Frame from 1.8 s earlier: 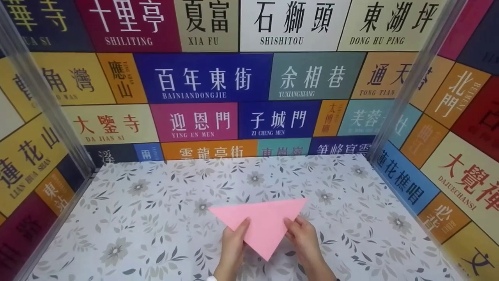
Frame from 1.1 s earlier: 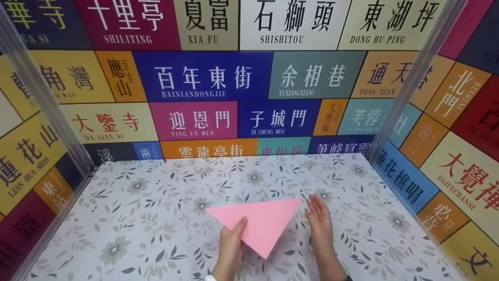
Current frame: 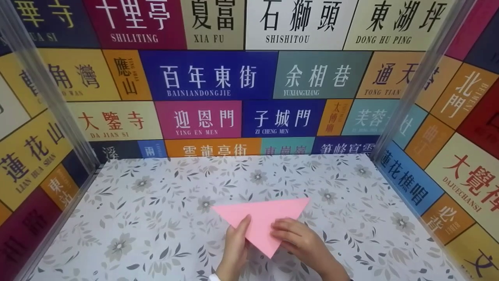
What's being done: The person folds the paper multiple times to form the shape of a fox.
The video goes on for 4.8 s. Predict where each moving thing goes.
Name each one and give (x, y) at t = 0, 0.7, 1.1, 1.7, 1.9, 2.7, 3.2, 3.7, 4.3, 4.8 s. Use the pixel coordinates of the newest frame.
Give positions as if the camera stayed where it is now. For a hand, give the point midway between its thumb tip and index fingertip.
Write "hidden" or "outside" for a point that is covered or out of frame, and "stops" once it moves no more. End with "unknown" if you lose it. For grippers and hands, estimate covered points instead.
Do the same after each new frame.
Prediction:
left hand: (252, 209) (250, 209) (253, 209) (260, 211) (261, 212) (265, 215) (267, 218) (266, 218) (267, 218) (263, 215)
right hand: (280, 235) (280, 232) (284, 224) (289, 218) (290, 218) (293, 217) (293, 218) (293, 218) (294, 217) (311, 205)

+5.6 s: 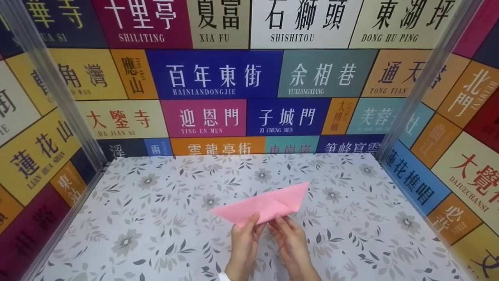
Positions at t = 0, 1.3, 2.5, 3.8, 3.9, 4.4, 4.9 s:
pink origami paper: (264, 205) (271, 206) (278, 204) (278, 205) (278, 204) (279, 203) (271, 198)
left hand: (260, 205) (267, 206) (285, 210) (271, 207) (270, 207) (260, 206) (251, 205)
right hand: (281, 208) (286, 208) (292, 209) (292, 208) (293, 208) (305, 205) (308, 204)

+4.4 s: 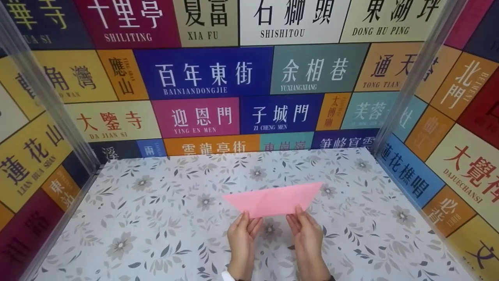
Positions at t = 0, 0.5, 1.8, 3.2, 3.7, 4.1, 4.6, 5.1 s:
pink origami paper: (273, 201) (265, 197) (255, 199) (264, 206) (264, 211) (263, 211) (272, 210) (273, 215)
left hand: (254, 205) (245, 204) (247, 202) (256, 206) (254, 206) (252, 206) (221, 183) (254, 185)
right hand: (299, 202) (302, 201) (306, 200) (289, 205) (286, 207) (286, 208) (296, 205) (297, 206)

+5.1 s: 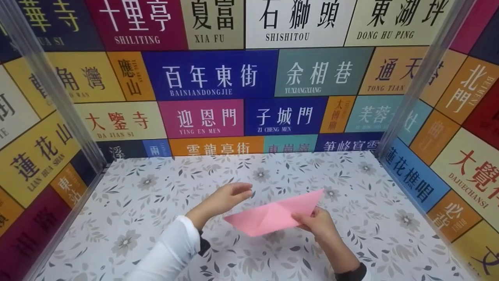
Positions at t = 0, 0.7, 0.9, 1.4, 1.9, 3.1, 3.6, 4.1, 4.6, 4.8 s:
left hand: (257, 185) (273, 218) (271, 221) (273, 212) (274, 209) (275, 205) (273, 202) (275, 207) (274, 202) (275, 204)

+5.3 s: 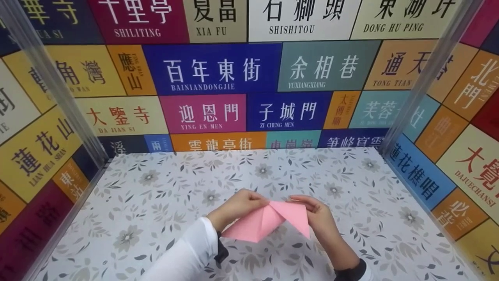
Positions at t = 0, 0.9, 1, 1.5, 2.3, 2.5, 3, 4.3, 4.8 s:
left hand: (274, 199) (277, 204) (277, 203) (277, 204) (281, 204) (280, 204) (281, 208) (271, 197) (272, 197)
right hand: (297, 198) (290, 202) (289, 204) (289, 207) (290, 206) (289, 206) (283, 204) (288, 208) (290, 207)

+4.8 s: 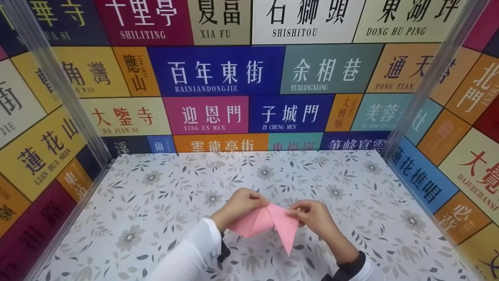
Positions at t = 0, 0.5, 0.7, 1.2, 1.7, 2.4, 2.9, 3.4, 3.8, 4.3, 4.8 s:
pink origami paper: (271, 219) (272, 219) (272, 221) (272, 221) (270, 214) (268, 223) (271, 224) (272, 224) (274, 214) (283, 198) (281, 197)
left hand: (274, 199) (274, 200) (277, 202) (279, 200) (273, 193) (274, 203) (278, 206) (279, 206) (259, 170) (240, 172) (270, 191)
right hand: (292, 209) (301, 199) (295, 195) (282, 204) (290, 206) (295, 201) (280, 215) (280, 216) (288, 207) (298, 196) (297, 197)

